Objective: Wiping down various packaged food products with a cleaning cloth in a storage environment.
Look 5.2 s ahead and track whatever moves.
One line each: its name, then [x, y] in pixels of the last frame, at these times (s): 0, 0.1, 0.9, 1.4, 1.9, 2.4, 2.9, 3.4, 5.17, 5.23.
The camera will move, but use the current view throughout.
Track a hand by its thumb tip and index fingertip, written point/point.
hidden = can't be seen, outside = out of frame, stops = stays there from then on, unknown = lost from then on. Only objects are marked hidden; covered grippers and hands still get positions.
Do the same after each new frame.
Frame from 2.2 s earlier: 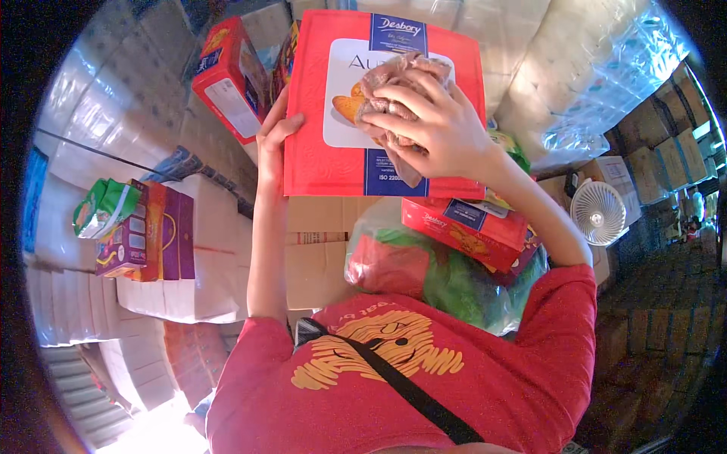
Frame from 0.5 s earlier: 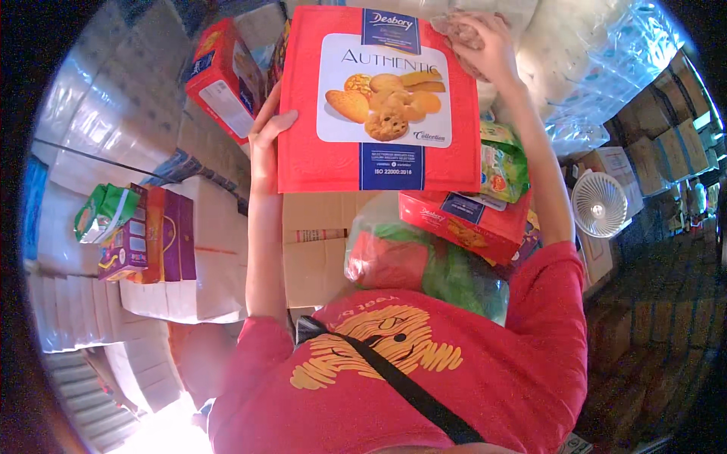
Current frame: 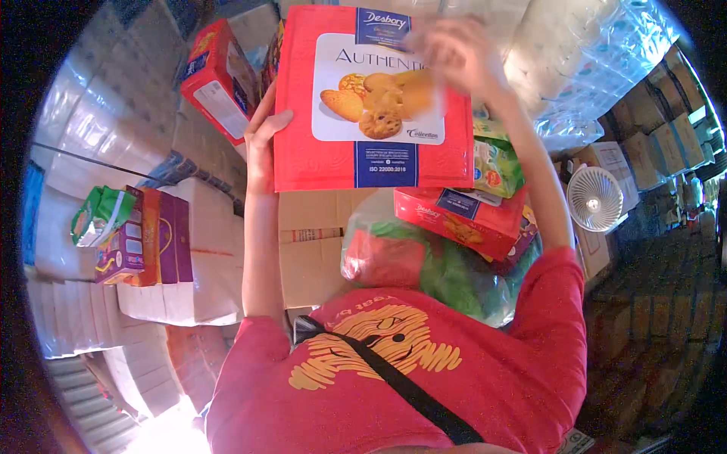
red Desbory cookie box: [376, 99] [380, 96] [376, 100] [374, 101] [367, 98] [370, 101] [350, 89] [352, 87] [373, 83] [367, 82]
brownish cleaning cloth: [445, 51] [469, 33] [451, 48] [438, 60] [438, 155] [480, 73] [463, 72] [473, 95] [483, 23] [500, 42]
left hand: [282, 113]/[286, 79] [284, 111]/[288, 77] [287, 111]/[288, 77] [284, 113]/[284, 79] [278, 117]/[278, 85] [266, 120]/[281, 96] [253, 127]/[275, 107] [253, 136]/[280, 107] [256, 120]/[287, 96] [260, 120]/[287, 98]
right hand: [431, 66]/[427, 48] [446, 34]/[446, 17] [438, 59]/[440, 40] [424, 76]/[422, 58] [432, 188]/[426, 173] [466, 69]/[474, 61] [446, 82]/[460, 50] [465, 118]/[467, 93] outside [487, 17]/[490, 10]

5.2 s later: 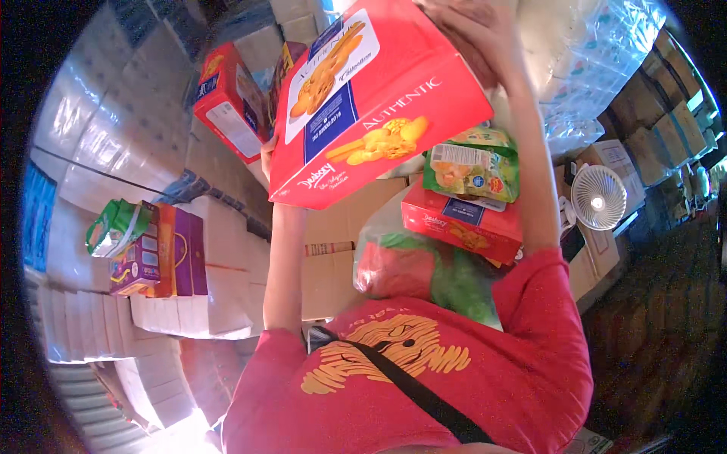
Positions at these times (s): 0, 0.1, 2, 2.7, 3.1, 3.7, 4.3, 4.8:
red Desbory cookie box: [373, 100] [367, 100] [385, 88] [400, 100] [405, 93] [402, 103] [401, 100] [391, 101]
brownish cleaning cloth: [466, 34] [482, 50] [509, 74] [483, 130] [374, 159] [341, 101] [331, 81] [462, 34]
left hand: [264, 140]/[293, 117] [268, 140]/[293, 118] [281, 126]/[313, 106] [336, 138]/[310, 107] [341, 142]/[316, 112] [337, 149]/[316, 122] [349, 148]/[325, 118] [358, 145]/[322, 105]
right hand: [446, 3]/[450, 10] [467, 28]/[470, 21] [459, 92]/[467, 85] [457, 141]/[462, 133] [370, 181]/[368, 176] [334, 136]/[328, 125] [334, 108]/[329, 99] [437, 30]/[451, 23]

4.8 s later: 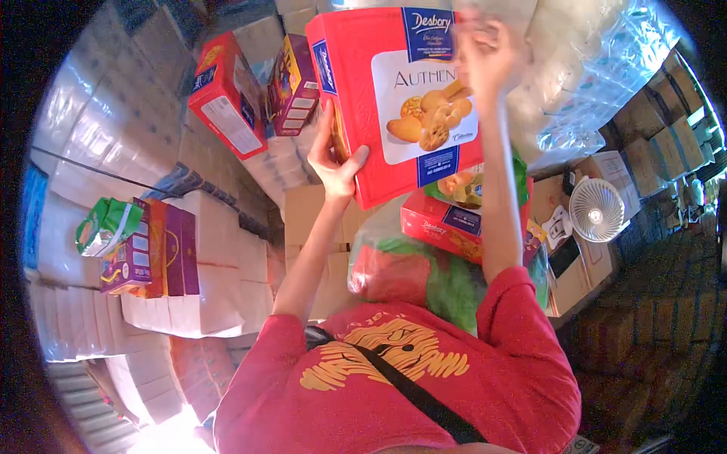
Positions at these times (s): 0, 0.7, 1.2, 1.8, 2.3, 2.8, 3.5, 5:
red Desbory cookie box: [403, 104] [421, 124] [420, 137] [467, 168] [476, 186] [459, 205] [440, 197] [439, 193]
brownish cleaning cloth: [483, 40] [488, 55] [535, 84] [557, 92] [564, 105] [539, 201] [510, 169] [434, 234]
left hand: [365, 149]/[329, 103] [390, 177]/[360, 123] [387, 227]/[362, 201] [395, 238]/[389, 209] [399, 241]/[412, 224] [395, 218]/[409, 204] [362, 204]/[357, 158] [429, 259]/[451, 239]
right hand: [457, 33]/[472, 27] [470, 39]/[483, 23] [499, 79]/[500, 57] [536, 73]/[546, 56] [545, 101]/[556, 87] [513, 216]/[530, 193] [496, 156]/[506, 135] [495, 176]/[496, 157]

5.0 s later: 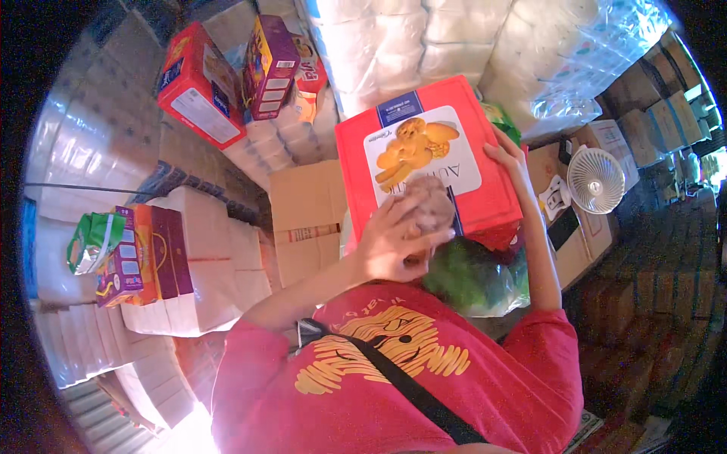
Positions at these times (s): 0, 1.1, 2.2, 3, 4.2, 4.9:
red Desbory cookie box: [426, 165] [420, 165] [422, 161] [421, 177] [372, 172] [220, 187]
brownish cleaning cloth: [423, 210] [462, 210] [481, 189] [415, 93] [279, 161] [232, 231]
left hand: [419, 236]/[441, 215] [455, 232]/[461, 230] [485, 208]/[489, 206] [432, 128]/[434, 106] [267, 155]/[275, 142] [205, 232]/[217, 210]
right hand: [485, 145]/[486, 125] [483, 147]/[484, 126] [487, 146]/[483, 128] [481, 141]/[475, 126] [470, 170]/[502, 96] [286, 204]/[297, 125]

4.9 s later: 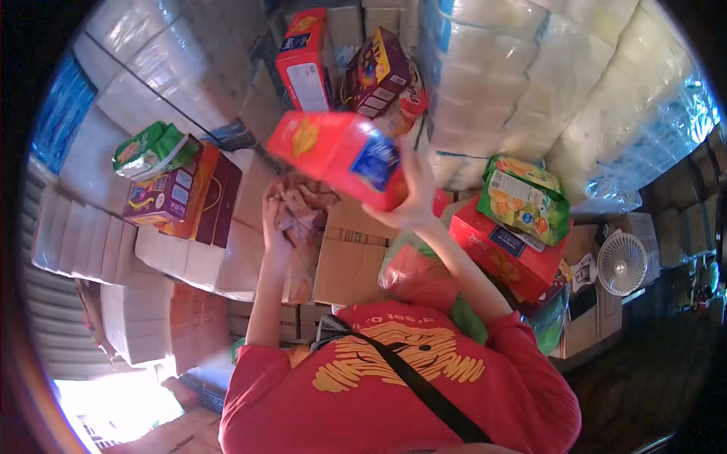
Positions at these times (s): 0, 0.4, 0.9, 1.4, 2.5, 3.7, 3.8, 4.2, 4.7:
red Desbory cookie box: [338, 157] [345, 175] [384, 190] stops
brownish cleaning cloth: [300, 207] [283, 205] [325, 249] [332, 256] [474, 133] [485, 145] [500, 192] [503, 178] [426, 134]
green snack bag: [523, 204] [523, 204] [523, 204] [523, 204] [515, 175] [517, 171] [522, 157] [525, 160] [515, 183]
left hand: [274, 197]/[291, 183] [265, 197]/[269, 182] [318, 233]/[322, 227] [329, 241]/[332, 234] [463, 168]/[462, 86] [480, 169]/[492, 135] [491, 197]/[504, 175] [494, 202]/[504, 174] [434, 157]/[419, 120]
right hand: [367, 201]/[407, 137] [363, 215]/[378, 161] [395, 259]/[386, 226] [572, 229]/[571, 244] [543, 149]/[516, 144] [547, 160]/[513, 136] [546, 156]/[512, 137] [550, 173]/[521, 148] [579, 193]/[547, 148]

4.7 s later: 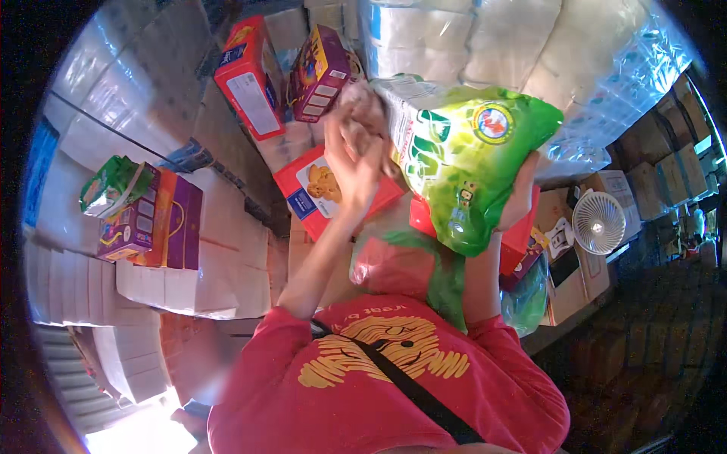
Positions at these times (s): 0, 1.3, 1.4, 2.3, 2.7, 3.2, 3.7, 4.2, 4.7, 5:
brownish cleaning cloth: [366, 123] [333, 162] [335, 160] [453, 156] [450, 166] [447, 146] [437, 154] [465, 184] [463, 192] [374, 91]
green snack bag: [466, 157] [427, 161] [429, 161] [442, 160] [417, 153] [413, 151] [423, 138] [432, 125] [414, 111] [436, 124]
left hand: [377, 144]/[358, 110] [365, 148]/[342, 117] [368, 149]/[346, 116] [450, 157]/[446, 113] [444, 187]/[445, 141] [443, 158]/[442, 118] [440, 178]/[438, 154] [444, 192]/[454, 175] [457, 201]/[453, 187] [398, 122]/[385, 104]
right hand: [536, 156]/[493, 115] [504, 140]/[494, 137] [508, 141]/[494, 138] [490, 148]/[474, 158] [480, 138]/[462, 155] [485, 129]/[466, 134] [514, 123]/[487, 138] [522, 132]/[491, 118] [477, 149]/[457, 137] [463, 144]/[457, 129]

